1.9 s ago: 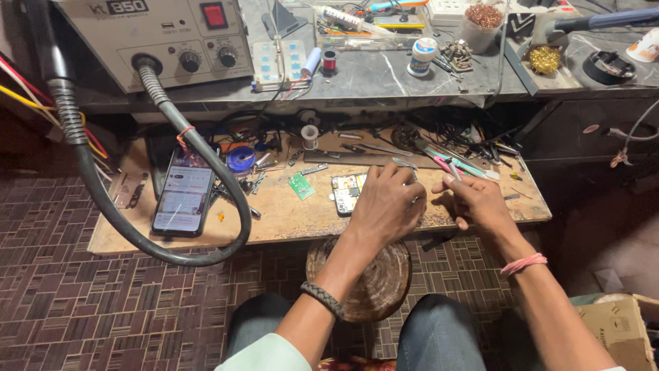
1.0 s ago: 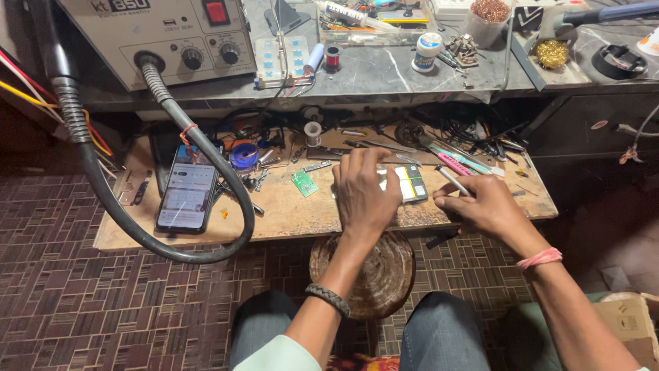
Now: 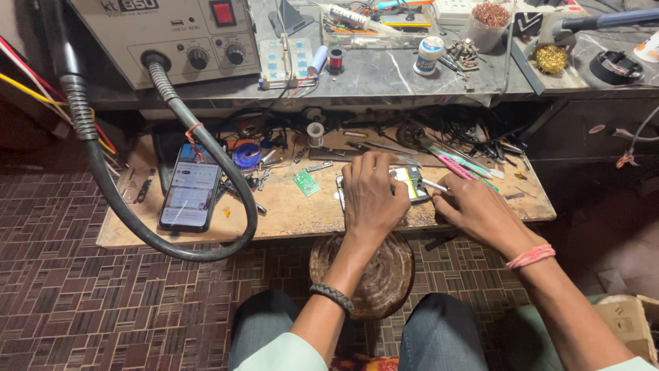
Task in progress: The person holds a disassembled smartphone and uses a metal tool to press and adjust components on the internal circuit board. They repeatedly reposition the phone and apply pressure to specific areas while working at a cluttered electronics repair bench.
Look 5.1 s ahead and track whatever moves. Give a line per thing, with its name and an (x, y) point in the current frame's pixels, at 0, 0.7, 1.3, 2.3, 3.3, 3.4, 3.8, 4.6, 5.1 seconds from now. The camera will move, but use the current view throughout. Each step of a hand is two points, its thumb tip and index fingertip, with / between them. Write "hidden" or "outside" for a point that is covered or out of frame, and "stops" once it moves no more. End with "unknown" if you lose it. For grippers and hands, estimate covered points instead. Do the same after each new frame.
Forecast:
silver precision screwdriver: (440, 188) (443, 170) (438, 173) (437, 172) (438, 169) (438, 169) (443, 168) (446, 167) (450, 167)
left hand: (392, 180)/(391, 160) (416, 189)/(402, 158) (416, 190)/(403, 157) (414, 189)/(401, 157) (414, 188)/(400, 157) (413, 187)/(399, 157) (414, 188)/(399, 157) (415, 192)/(415, 185) (417, 191)/(415, 181)
right hand: (435, 199)/(446, 190) (436, 177)/(438, 187) (429, 180)/(443, 194) (427, 179)/(434, 190) (424, 177)/(441, 191) (425, 177)/(441, 190) (429, 180)/(438, 189) (426, 180)/(433, 191) (428, 179)/(430, 184)

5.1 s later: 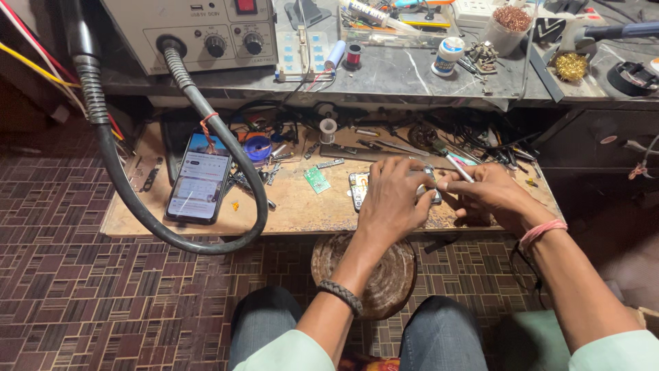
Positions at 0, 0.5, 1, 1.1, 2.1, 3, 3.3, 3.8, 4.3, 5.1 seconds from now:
silver precision screwdriver: (463, 173) (464, 174) (492, 160) (489, 161) (473, 174) stops
right hand: (440, 184)/(441, 189) (441, 184)/(443, 191) (500, 145)/(474, 163) (492, 152)/(468, 166) (473, 168)/(455, 179) stops

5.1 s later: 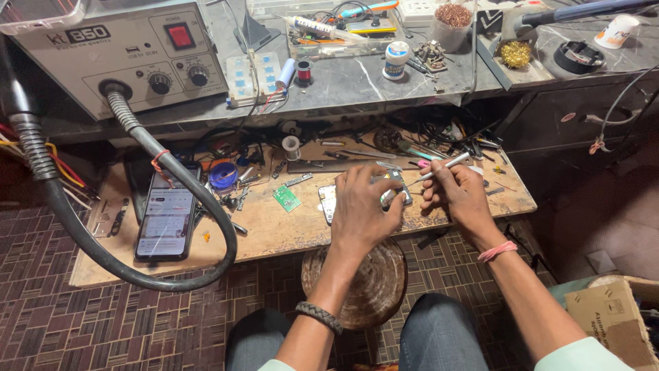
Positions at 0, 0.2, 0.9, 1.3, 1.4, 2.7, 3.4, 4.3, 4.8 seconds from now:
silver precision screwdriver: (440, 169) (439, 170) (442, 171) (440, 170) (442, 169) (447, 174) (428, 170) (420, 173) (420, 173)
metal tweezers: hidden hidden hidden hidden hidden hidden hidden (456, 156) (423, 170)
left hand: (399, 197)/(397, 190) (400, 198)/(398, 190) (396, 197)/(397, 193) (401, 198)/(399, 193) (405, 196)/(401, 194) (405, 173)/(399, 171) (386, 172)/(385, 164) (389, 191)/(397, 177) (398, 176)/(396, 152)
right hand: (438, 164)/(424, 176) (436, 165)/(423, 176) (439, 164)/(426, 177) (436, 162)/(425, 178) (438, 162)/(426, 176) (421, 175)/(416, 176) (420, 175)/(422, 166) (451, 158)/(454, 152) (431, 177)/(432, 165)

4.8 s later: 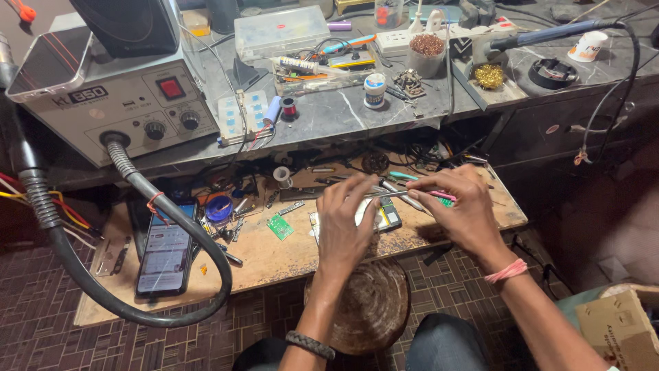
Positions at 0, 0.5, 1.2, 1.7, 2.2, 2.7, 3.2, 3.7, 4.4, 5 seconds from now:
metal tweezers: (404, 193) (427, 196) (422, 211) (420, 214) (413, 221) (411, 220) (416, 223) (417, 229) (417, 228) (423, 222)
left hand: (379, 201)/(375, 178) (377, 205)/(378, 190) (364, 214)/(373, 210) (365, 216)/(373, 209) (356, 211)/(364, 204) stops
right hand: (412, 199)/(412, 187) (402, 203)/(397, 195) (398, 217)/(397, 207) (397, 217)/(397, 210) (390, 223)/(390, 215) (389, 224)/(388, 215) (392, 223)/(393, 215) (391, 224)/(395, 216) (390, 224)/(394, 214) (395, 219)/(397, 214)

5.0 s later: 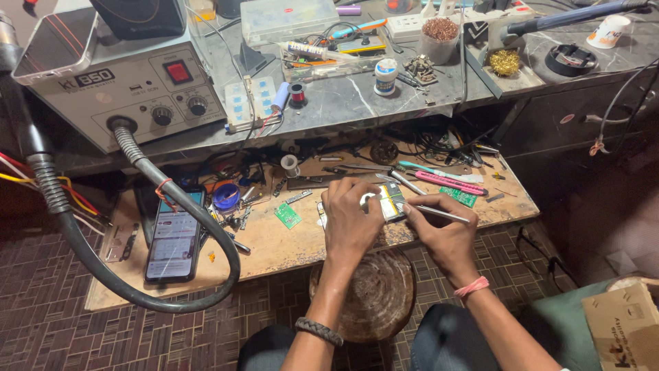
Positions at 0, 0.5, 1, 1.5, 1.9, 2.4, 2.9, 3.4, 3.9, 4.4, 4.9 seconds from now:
metal tweezers: (436, 211) (456, 198) (456, 200) (454, 201) (454, 201) (455, 201) (455, 200) (479, 183) (464, 162) (464, 172) (483, 177)
left hand: (369, 199)/(375, 195) (377, 199)/(378, 190) (376, 201)/(377, 192) (376, 201)/(378, 193) (378, 201)/(378, 193) (407, 220)/(404, 212) (405, 217)/(405, 210) stops
right hand: (407, 209)/(409, 203) (437, 202)/(440, 202) (441, 202)/(440, 201) (439, 204)/(439, 202) (441, 202)/(440, 201) (441, 203)/(440, 202) (442, 201)/(440, 201) (457, 180)/(459, 179) (446, 161)/(451, 155) (447, 171)/(452, 166) (415, 189)/(422, 185)

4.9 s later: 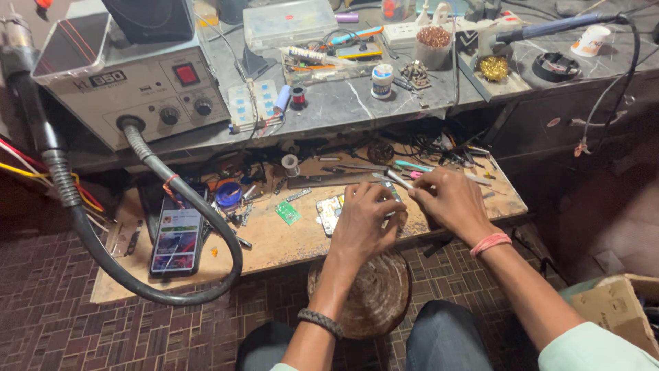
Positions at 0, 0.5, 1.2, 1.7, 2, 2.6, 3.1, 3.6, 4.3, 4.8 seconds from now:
silver precision screwdriver: (407, 184) (436, 167) (435, 183) (433, 185) (433, 185) (414, 190) stops
left hand: (398, 220)/(404, 210) (402, 221)/(404, 212) (400, 218)/(399, 210) (400, 219)/(398, 211) (400, 219)/(399, 211) (397, 219)/(398, 208) (393, 216)/(392, 188) (384, 224)/(372, 189) (382, 223)/(377, 199) (383, 222)/(377, 199)
right hand: (410, 191)/(417, 187) (431, 175)/(429, 173) (425, 192)/(449, 149) (424, 193)/(449, 151) (424, 195)/(449, 151) (403, 201)/(418, 148) (409, 197)/(413, 155) (416, 197)/(415, 157) (411, 197)/(412, 165) (414, 190)/(412, 155)

